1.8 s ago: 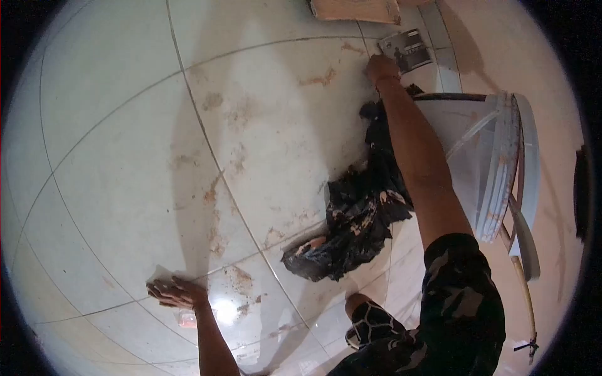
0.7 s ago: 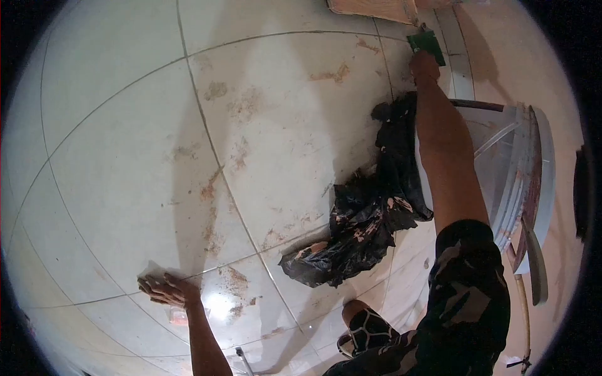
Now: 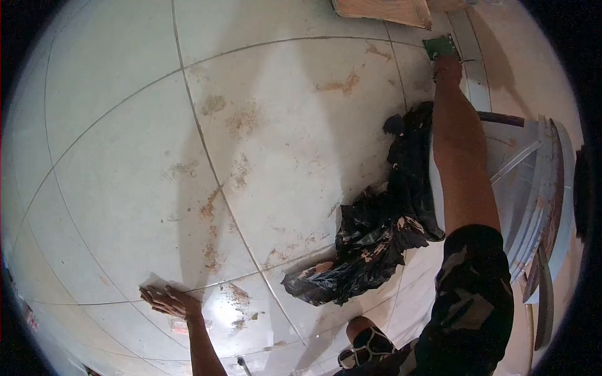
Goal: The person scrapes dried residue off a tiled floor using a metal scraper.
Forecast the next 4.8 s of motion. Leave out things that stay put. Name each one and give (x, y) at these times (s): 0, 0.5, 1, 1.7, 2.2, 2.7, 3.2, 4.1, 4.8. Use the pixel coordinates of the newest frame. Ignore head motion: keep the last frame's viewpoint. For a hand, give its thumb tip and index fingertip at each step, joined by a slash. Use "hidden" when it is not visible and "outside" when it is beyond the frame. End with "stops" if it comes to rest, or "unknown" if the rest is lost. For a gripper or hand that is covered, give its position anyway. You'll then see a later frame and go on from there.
green and black printed packet: (441, 48) (451, 52) (460, 75) (481, 50) (510, 83) (477, 92) stops
right hand: (439, 56)/(446, 62) (424, 43)/(433, 43) (441, 58)/(453, 66) (487, 56)/(496, 66) (498, 70)/(507, 83) (421, 81)/(424, 82) (433, 81)/(434, 81) (436, 78)/(438, 80) (436, 73)/(439, 75)

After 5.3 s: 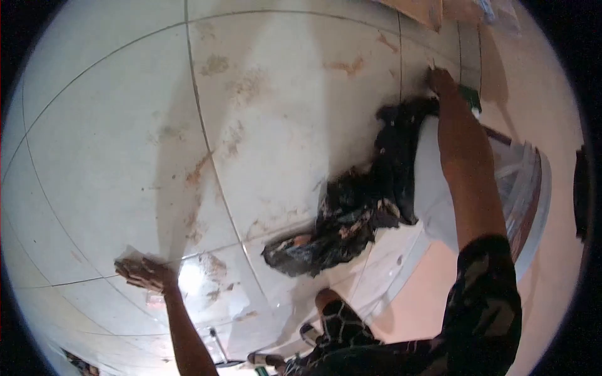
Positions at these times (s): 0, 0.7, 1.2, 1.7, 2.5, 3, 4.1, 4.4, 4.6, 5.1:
metal scraper: (432, 68) (430, 65) (432, 62) (365, 111) (278, 277) (276, 272) (288, 360) (285, 375) (290, 375) outside
blue broom with black bristles: (220, 348) (220, 348) (220, 348) (220, 348) (220, 348) (220, 348) (220, 348) (220, 348) (220, 348) (213, 330)
left hand: (144, 258)/(123, 257) (143, 260)/(121, 259) (144, 260)/(121, 259) (142, 261)/(119, 261) (144, 259)/(120, 263) outside (284, 375)/(280, 369) outside/(287, 374) outside/(291, 375) outside
right hand: (432, 73)/(434, 73) (430, 72)/(431, 73) (430, 65)/(433, 66) (355, 131)/(364, 106) (278, 283)/(276, 270) (278, 274)/(278, 269) (290, 359)/(281, 362) (279, 369)/(267, 373) (233, 356)/(220, 358) outside

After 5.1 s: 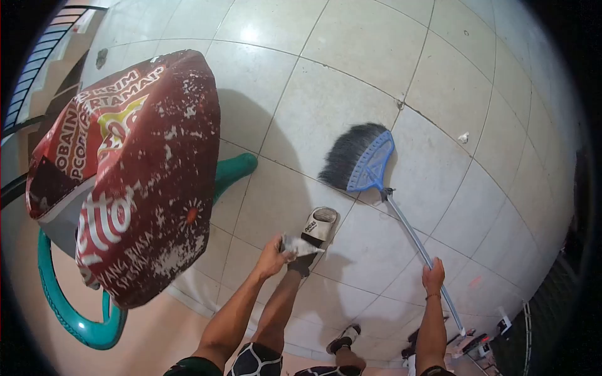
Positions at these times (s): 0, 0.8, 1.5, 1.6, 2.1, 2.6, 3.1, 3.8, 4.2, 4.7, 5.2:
metal scraper: (301, 247) (308, 88) (312, 80) (312, 81) (312, 80) (313, 76) (317, 76) (314, 73) (320, 79) (328, 89) (368, 203)
blue broom with black bristles: (372, 163) (407, 75) (402, 66) (402, 65) (402, 66) (402, 66) (402, 62) (401, 58) (394, 54) (380, 33) (224, 25)
left hand: (295, 249)/(292, 245) (307, 84)/(308, 89) (310, 77)/(308, 85) (310, 75)/(309, 83) (309, 75)/(308, 83) (312, 75)/(310, 84) (316, 73)/(316, 82) (313, 70)/(315, 77) (313, 75)/(316, 82) (323, 83)/(321, 97) (365, 196)/(370, 208)
right hand: (427, 266)/(432, 262) (455, 205)/(459, 209) (456, 202)/(461, 203) (456, 201)/(461, 202) (459, 198)/(464, 201) (456, 198)/(461, 200) (456, 193)/(462, 196) (457, 187)/(462, 192) (470, 181)/(470, 191) (463, 163)/(467, 169) (328, 65)/(332, 65)

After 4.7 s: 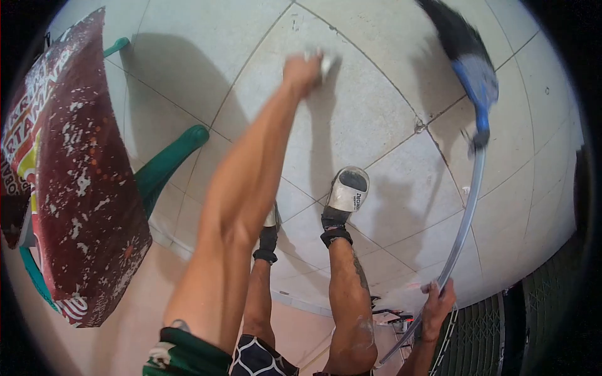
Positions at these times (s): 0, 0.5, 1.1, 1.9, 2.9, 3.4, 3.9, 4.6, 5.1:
metal scraper: (325, 64) (302, 293) hidden hidden hidden hidden (64, 37) (70, 22) (73, 23)
blue broom with black bristles: (477, 83) outside hidden hidden hidden hidden hidden hidden hidden
left hand: (319, 56)/(310, 72) (300, 288)/(303, 294) unknown
right hand: (435, 278)/(435, 281) (327, 62)/(337, 59) outside unknown

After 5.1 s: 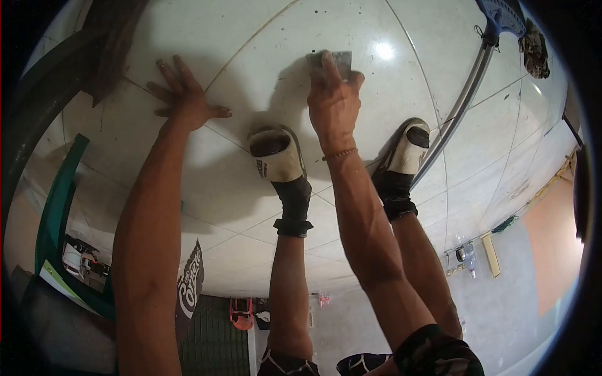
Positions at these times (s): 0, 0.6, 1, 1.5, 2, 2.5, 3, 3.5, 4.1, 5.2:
metal scraper: (336, 65) (336, 67) (340, 73) (337, 60) (343, 41) (342, 31) (343, 18) outside outside outside
right hand: (318, 77)/(326, 58) (314, 75)/(322, 58) (319, 77)/(330, 64) (316, 68)/(330, 51) (320, 40)/(336, 26) (322, 28)/(331, 16) (321, 23)/(334, 12) outside outside outside

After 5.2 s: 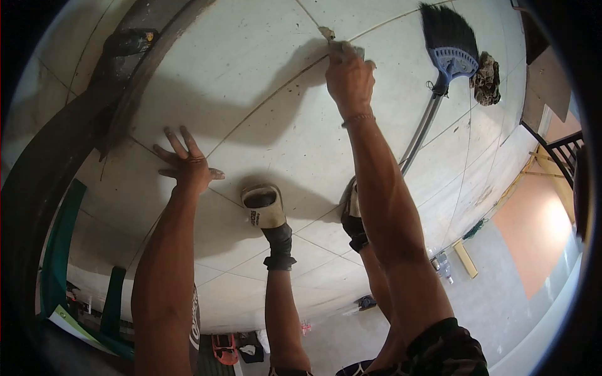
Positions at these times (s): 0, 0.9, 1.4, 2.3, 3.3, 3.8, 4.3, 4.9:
metal scraper: (347, 52) (337, 43) (351, 42) outside outside (378, 69) (371, 70) (366, 67)
right hand: (337, 51)/(341, 49) (329, 50)/(332, 41) (342, 45)/(337, 36) outside outside (364, 73)/(368, 64) (359, 72)/(366, 71) (354, 67)/(360, 69)

